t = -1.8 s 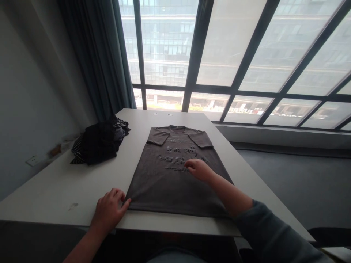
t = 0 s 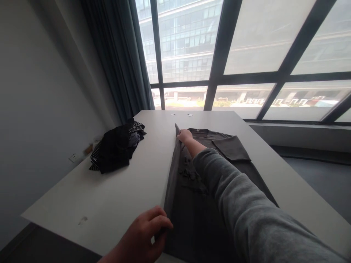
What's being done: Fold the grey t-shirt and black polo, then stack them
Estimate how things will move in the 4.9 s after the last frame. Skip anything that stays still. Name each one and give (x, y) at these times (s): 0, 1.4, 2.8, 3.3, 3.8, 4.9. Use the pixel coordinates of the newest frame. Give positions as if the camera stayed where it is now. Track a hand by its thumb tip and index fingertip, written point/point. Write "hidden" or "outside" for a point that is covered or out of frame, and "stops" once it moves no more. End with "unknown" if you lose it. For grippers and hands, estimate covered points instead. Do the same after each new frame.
grey t-shirt: (200, 183) (207, 189) (215, 186) (217, 183) (203, 182) (203, 189)
left hand: (159, 230)/(170, 230) (192, 242)/(199, 210) outside (282, 262)/(273, 259) (224, 249)/(225, 247) (167, 212)/(180, 208)
right hand: (179, 137)/(178, 136) (184, 147)/(187, 141) (236, 139)/(235, 142) unknown

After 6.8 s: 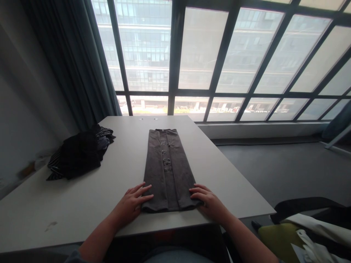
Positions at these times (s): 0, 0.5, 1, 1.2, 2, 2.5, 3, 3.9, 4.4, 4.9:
grey t-shirt: (168, 169) (168, 169) (168, 171) (168, 173) (168, 170) (167, 157) (166, 156) (167, 165) (168, 172) (167, 165)
left hand: (137, 205)/(153, 197) (135, 207)/(154, 199) (132, 212)/(152, 205) (130, 218)/(151, 211) (140, 203)/(147, 200) (145, 164)/(146, 164) (147, 163)/(145, 163) (150, 137)/(149, 134) (152, 134)/(150, 129) (150, 130)/(149, 128)
right hand: (202, 205)/(191, 200) (200, 205)/(189, 200) (203, 212)/(190, 206) (205, 216)/(191, 210) (199, 200)/(194, 195) (190, 161)/(188, 160) (185, 162)/(182, 157) (177, 138)/(176, 135) (174, 133)/(174, 132) (177, 127)/(178, 124)

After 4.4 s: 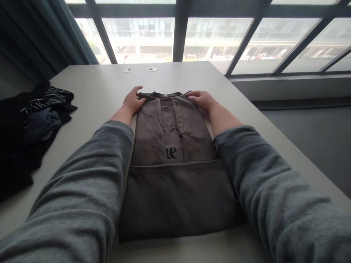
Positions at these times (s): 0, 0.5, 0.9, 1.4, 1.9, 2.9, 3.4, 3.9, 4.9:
grey t-shirt: (175, 164) (175, 160) (176, 162) (177, 170) (177, 169) (177, 167) (177, 166) (181, 208) (180, 190)
left hand: (144, 100)/(140, 89) (139, 93)/(136, 87) (136, 108)/(130, 104) (135, 138)/(141, 138) (159, 137)/(161, 124) (144, 125)/(138, 117) (134, 129)/(130, 113) (107, 211)/(113, 217) (126, 184)/(124, 184)
right hand: (187, 98)/(186, 96) (196, 85)/(199, 75) (205, 101)/(205, 96) (208, 134)/(200, 134) (204, 123)/(201, 125) (198, 129)/(195, 109) (214, 125)/(209, 115) (249, 201)/(241, 208) (232, 176)/(229, 174)

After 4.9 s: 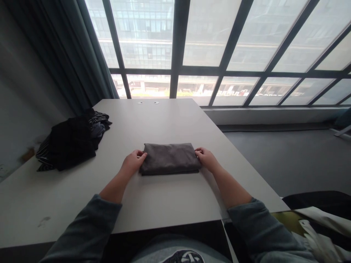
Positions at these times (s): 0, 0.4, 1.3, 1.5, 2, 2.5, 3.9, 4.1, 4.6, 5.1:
grey t-shirt: (170, 159) (170, 158) (170, 159) (165, 161) (166, 163) (164, 162) (176, 163) (176, 163) (174, 164) (168, 160)
left hand: (145, 153)/(143, 156) (147, 151)/(144, 153) (148, 159)/(142, 163) (148, 165)/(143, 170) (147, 166)/(146, 174) (146, 168)/(144, 173) unknown
right hand: (195, 152)/(195, 153) (190, 151)/(194, 150) (189, 148)/(187, 146) (161, 148)/(152, 150) (148, 155)/(146, 159) (162, 149)/(157, 143) (192, 161)/(190, 157) (194, 160)/(191, 157) (195, 159)/(196, 162) (196, 160)/(189, 154)

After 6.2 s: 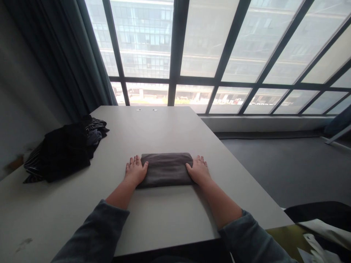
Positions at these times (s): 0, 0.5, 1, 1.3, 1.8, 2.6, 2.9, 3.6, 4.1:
grey t-shirt: (166, 169) (166, 169) (167, 168) (165, 151) (179, 137) (192, 123) (193, 123) (190, 118) (190, 118)
left hand: (146, 163)/(139, 156) (141, 159)/(142, 155) (139, 160)/(141, 157) (137, 159)/(139, 156) (139, 158)/(138, 157) (141, 159)/(139, 157) (141, 160)/(139, 158) stops
right hand: (187, 164)/(194, 159) (187, 163)/(188, 152) (187, 158)/(178, 153) (179, 132)/(169, 131) unknown

